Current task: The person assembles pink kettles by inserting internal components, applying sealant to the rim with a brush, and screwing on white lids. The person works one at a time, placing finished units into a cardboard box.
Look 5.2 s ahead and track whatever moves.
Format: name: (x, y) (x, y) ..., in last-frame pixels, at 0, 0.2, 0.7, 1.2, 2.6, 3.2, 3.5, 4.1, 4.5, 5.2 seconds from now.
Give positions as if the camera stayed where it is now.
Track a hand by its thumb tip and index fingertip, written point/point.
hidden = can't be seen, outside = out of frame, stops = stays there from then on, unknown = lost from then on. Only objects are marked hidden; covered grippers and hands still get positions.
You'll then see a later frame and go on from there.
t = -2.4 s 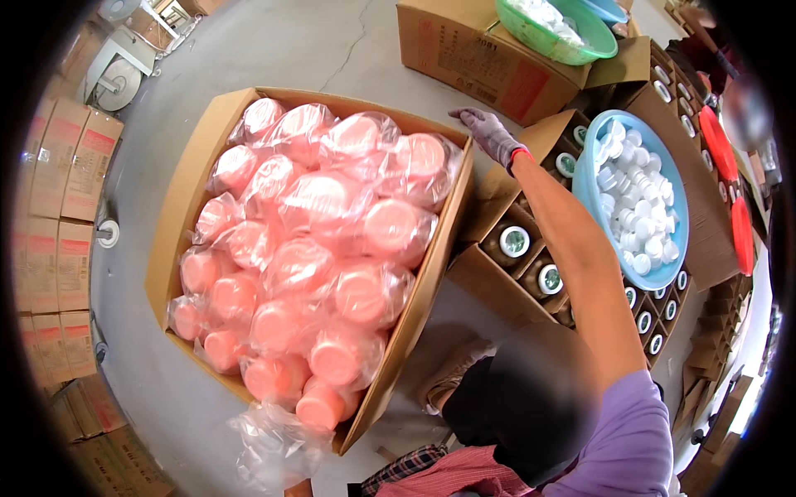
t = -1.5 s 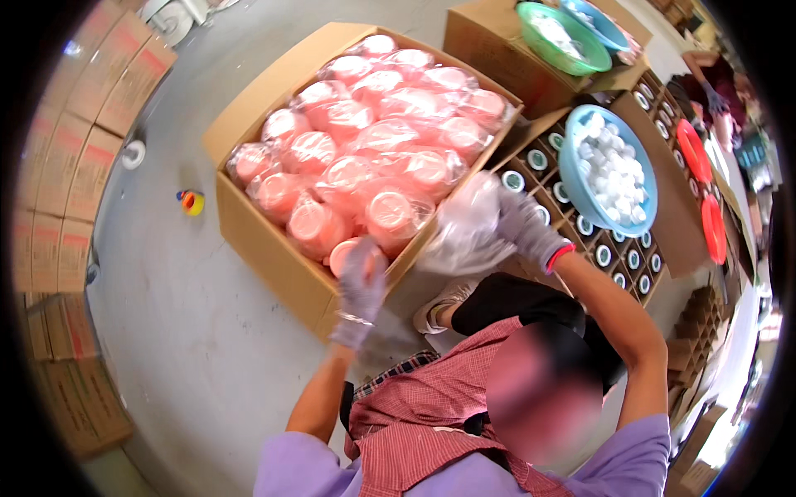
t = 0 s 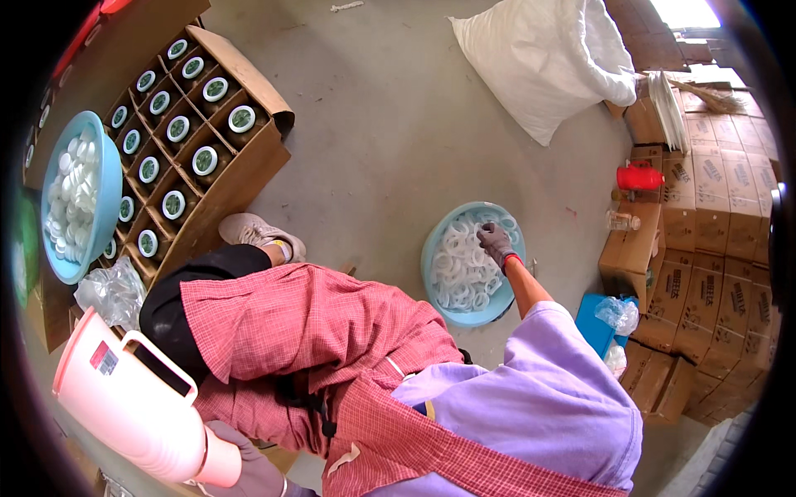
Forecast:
pink kettle body with handle: (131, 404) (151, 415) (175, 415) (234, 434) (107, 367) (123, 366) (90, 350) (158, 469) (112, 428) (64, 363)
pink cup-shaped cap: (219, 460) (247, 455) (295, 447) (154, 409) (77, 239) stops
pink kettle base with black plug: (73, 350) (84, 375) (105, 361) (209, 441) hidden hidden hidden hidden hidden hidden
left hand: (192, 475)/(177, 432) (230, 470)/(207, 448) (285, 445)/(246, 445) (157, 429)/(147, 410) (104, 355)/(105, 350) (125, 329)/(118, 315) (134, 356)/(119, 344) (211, 488)/(103, 422) unknown
right hand: (478, 229)/(480, 225) (434, 205)/(437, 186) (93, 354)/(95, 341) (167, 403)/(128, 384) (154, 3)/outside (164, 164)/(151, 151) (80, 341)/(42, 311) (92, 336)/(77, 339) (81, 328)/(69, 325) (170, 107)/(171, 105)

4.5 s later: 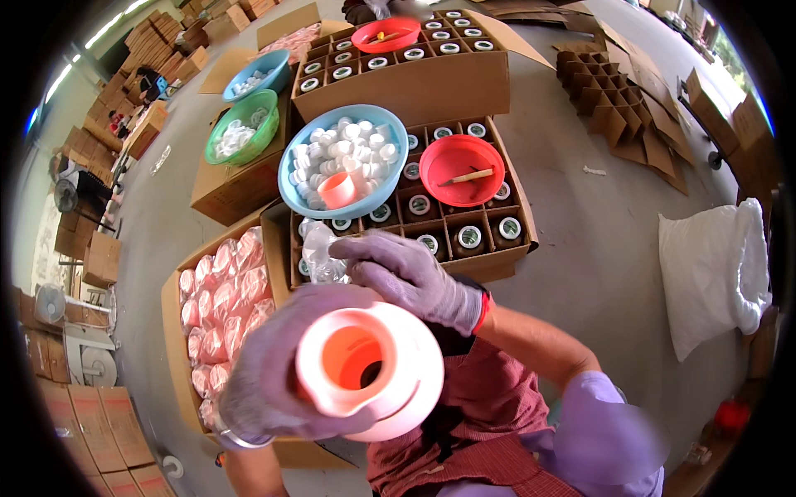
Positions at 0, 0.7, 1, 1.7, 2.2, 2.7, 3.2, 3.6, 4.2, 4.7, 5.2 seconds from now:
pink kettle body with handle: (370, 334) (328, 252) (287, 261) (255, 302) (261, 311) (273, 312) (259, 304) (381, 297) (398, 391) stops
wooden-handled knife: (466, 178) hidden hidden (333, 368) (353, 405) (328, 397) (412, 282) (453, 174) stops
pink kettle base with black plug: hidden hidden hidden hidden hidden hidden hidden (432, 227) (421, 386) (412, 382) (339, 279)
right hand: (371, 256)/(354, 241) (473, 175)/(474, 174) (418, 308)/(401, 285) (353, 385)/(362, 378) (317, 391)/(316, 405) (309, 375)/(270, 388) (396, 270)/(392, 285) (449, 247)/(438, 219) (475, 358)/(465, 341) (444, 425)/(415, 375) (367, 312)/(325, 308)

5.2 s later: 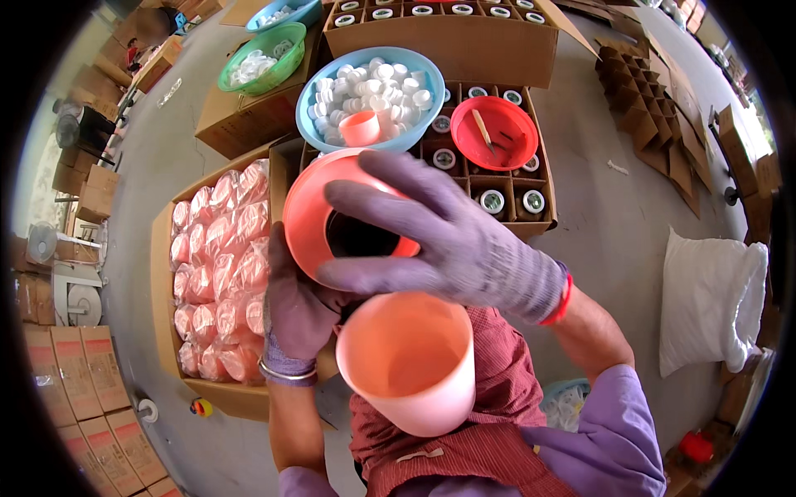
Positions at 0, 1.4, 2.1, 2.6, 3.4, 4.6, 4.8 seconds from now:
pink kettle base with black plug: (352, 221) (371, 200) (459, 223) (414, 192) (415, 198) (429, 187) (429, 187)
silver glass flask liner: (532, 203) (532, 203) (532, 203) (532, 203) (532, 203) (524, 203) (544, 182)
left hand: (281, 236)/(322, 211) (361, 211)/(360, 187) (447, 253)/(483, 237) (409, 188)/(414, 181) (439, 208)/(419, 165) (499, 303)/(503, 286) (446, 199)/(452, 187)
right hand: (387, 264)/(337, 254) (393, 227)/(400, 158) (432, 236)/(411, 176) (448, 192)/(440, 149) (411, 200)/(411, 182) (526, 212)/(526, 191) (536, 190)/(540, 161)

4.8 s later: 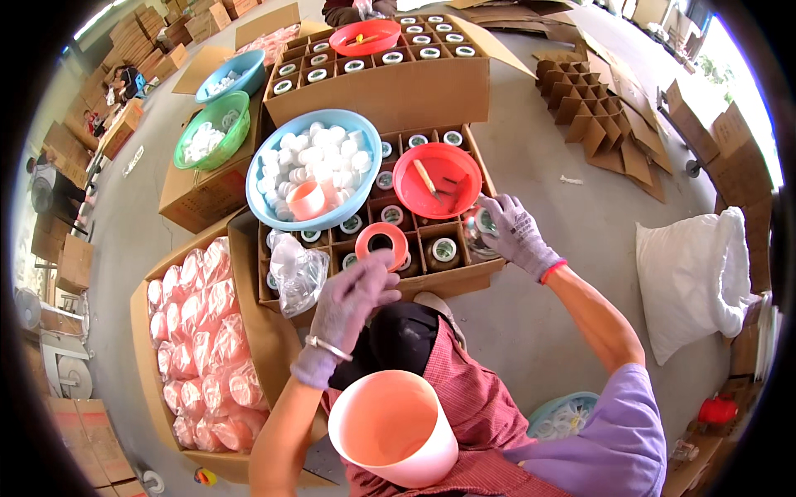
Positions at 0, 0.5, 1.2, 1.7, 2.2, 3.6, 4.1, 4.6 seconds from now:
pink kettle body with handle: (393, 427) (393, 427) (393, 427) (393, 427) (394, 444) (338, 436) (322, 424) (377, 426)
silver glass flask liner: (483, 229) (364, 284) (326, 327) (318, 363) (310, 399) (358, 448) (368, 424) (360, 425)
left hand: (380, 274)/(387, 258) (332, 290)/(358, 251) (266, 306)/(308, 263) (268, 335)/(291, 304) (264, 373)/(279, 336) (332, 413)/(332, 376) (319, 413)/(321, 376) (370, 431)/(367, 390)
right hand: (480, 233)/(479, 204) (401, 302)/(377, 280) (379, 322)/(388, 237) unknown

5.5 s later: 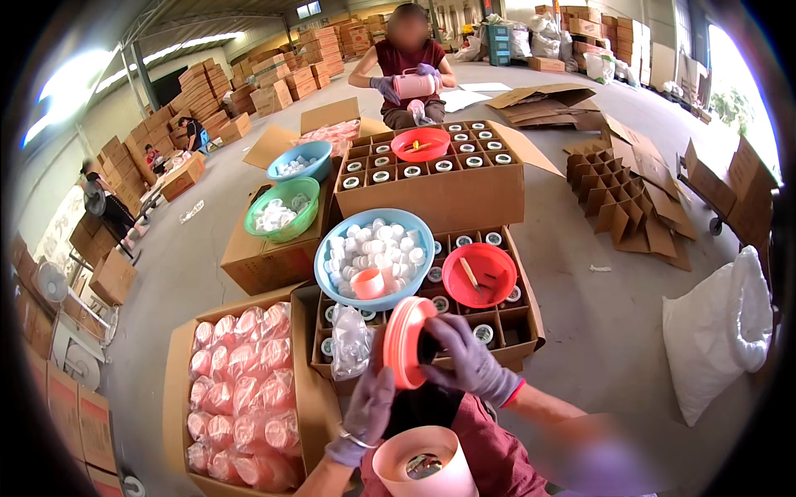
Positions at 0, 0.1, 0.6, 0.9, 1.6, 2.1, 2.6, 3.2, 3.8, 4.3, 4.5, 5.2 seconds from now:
pink kettle body with handle: (423, 465) (423, 465) (423, 465) (423, 465) (444, 496) outside (443, 467) (446, 439) (440, 421) (367, 462) (341, 461) (328, 464)
pink kettle base with black plug: (410, 342) (403, 346) (396, 399) (414, 447) (442, 461) (490, 492) (501, 440) (495, 402) (500, 399) (406, 451) (349, 440) (328, 448)
left hand: (389, 376)/(377, 349) (405, 381)/(396, 350) (404, 437)/(398, 396) (415, 480)/(414, 439) (397, 469)/(407, 442) (444, 461)/(466, 448) (386, 430)/(397, 417) (380, 419)/(392, 404) (398, 433)/(401, 411) (296, 449)/(309, 445) (274, 453)/(284, 443) (299, 458)/(308, 453)
right hand: (429, 362)/(433, 317) (415, 365)/(421, 318) (453, 357)/(441, 366) (431, 397)/(418, 386) (446, 478)/(415, 435) outside/(460, 477) (498, 438)/(486, 389) (500, 409)/(466, 365) (491, 371)/(472, 344) (439, 465)/(422, 411) (511, 477)/(502, 451) (494, 289)/(494, 287)

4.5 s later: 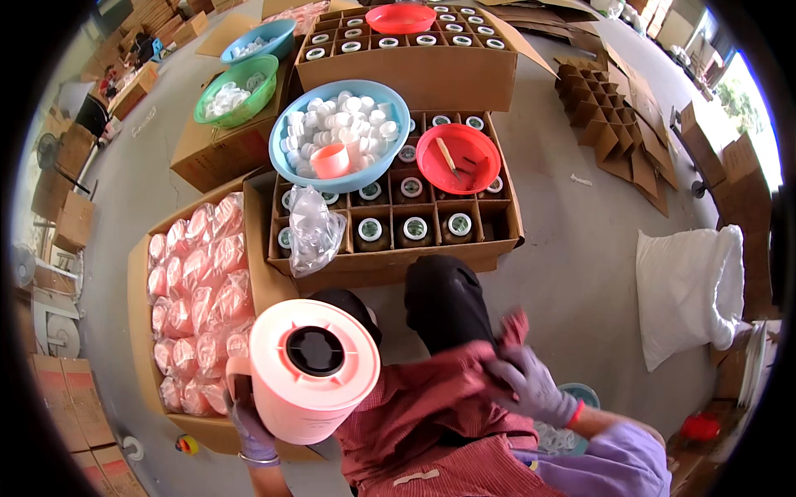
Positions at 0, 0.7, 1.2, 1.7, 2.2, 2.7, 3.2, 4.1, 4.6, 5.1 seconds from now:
pink kettle body with handle: (308, 379) (296, 376) (315, 366) (316, 352) (333, 357) (321, 341) (357, 358) (407, 397) (363, 439) (339, 425)
pink kettle base with black plug: (315, 352) (293, 364) (318, 360) (351, 332) (388, 307) (342, 312) (378, 315) (417, 387) (345, 396) (294, 404)
red-handled pronged wrench: (473, 168) (477, 171) (475, 161) (387, 331) (405, 274) (405, 314) (406, 302) (469, 167) stops
left hand: (237, 379)/(246, 364) (265, 378)/(273, 369) (270, 372)/(275, 360) (310, 323)/(312, 304) (262, 359)/(265, 338) (265, 330)/(258, 320) (278, 359)/(281, 346) (351, 437)/(354, 387) (330, 437)/(329, 406) (328, 427)/(324, 406)
right hand: (493, 397)/(486, 366) (473, 177)/(472, 175) (463, 158)/(461, 158) (389, 328)/(375, 326) (393, 271)/(405, 297) (405, 319)/(393, 319) (400, 305)/(399, 285) (430, 254)/(420, 227) (369, 441)/(343, 417) (368, 258)/(361, 240)

